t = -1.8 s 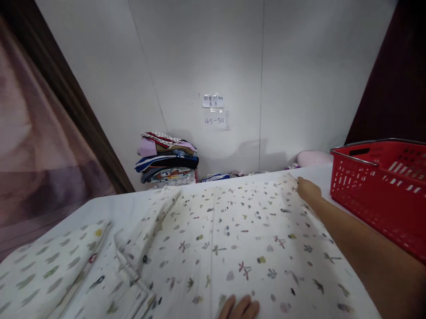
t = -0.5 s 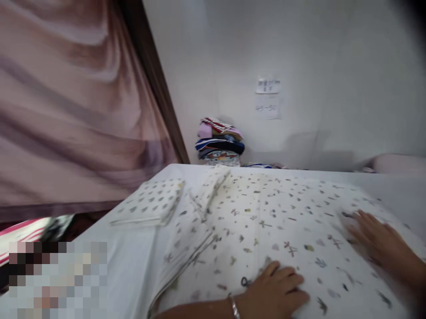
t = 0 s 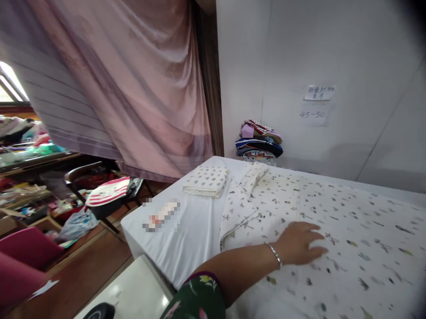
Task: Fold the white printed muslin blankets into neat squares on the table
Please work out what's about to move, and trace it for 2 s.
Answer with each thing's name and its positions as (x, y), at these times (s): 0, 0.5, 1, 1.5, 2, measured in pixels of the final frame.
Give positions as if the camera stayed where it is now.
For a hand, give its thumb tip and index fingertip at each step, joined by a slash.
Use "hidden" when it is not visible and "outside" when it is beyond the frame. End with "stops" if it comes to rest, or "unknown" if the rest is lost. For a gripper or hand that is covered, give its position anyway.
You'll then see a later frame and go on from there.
large white muslin blanket with small mixed prints: (323, 226) (312, 229) (305, 224) (301, 223) (298, 225)
left hand: (327, 254)/(326, 242) (246, 222)/(241, 217) (243, 217)/(242, 217) (246, 208)/(247, 211) (248, 209)/(251, 212)

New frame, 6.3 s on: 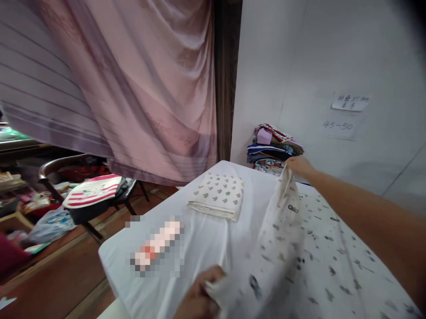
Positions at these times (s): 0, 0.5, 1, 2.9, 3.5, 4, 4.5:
large white muslin blanket with small mixed prints: (313, 253) (269, 231) (244, 233) (300, 246) (397, 308) outside outside
left hand: (224, 308)/(226, 294) (167, 246)/(165, 245) stops
right hand: (282, 160)/(284, 159) (265, 140)/(263, 141) (241, 171)/(239, 168) (228, 236)/(228, 217) outside/(280, 284) outside outside

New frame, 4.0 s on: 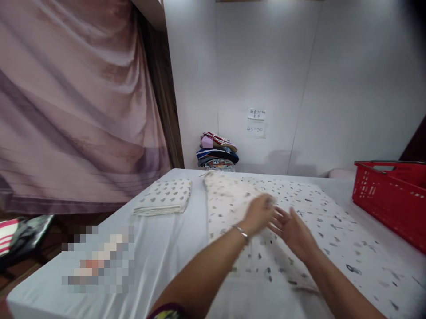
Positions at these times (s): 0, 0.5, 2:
large white muslin blanket with small mixed prints: (283, 217) (298, 227) (303, 223)
left hand: (266, 208)/(271, 207) (324, 289)/(318, 271) (258, 259)/(268, 260)
right hand: (285, 210)/(272, 209) (309, 259)/(308, 261) unknown

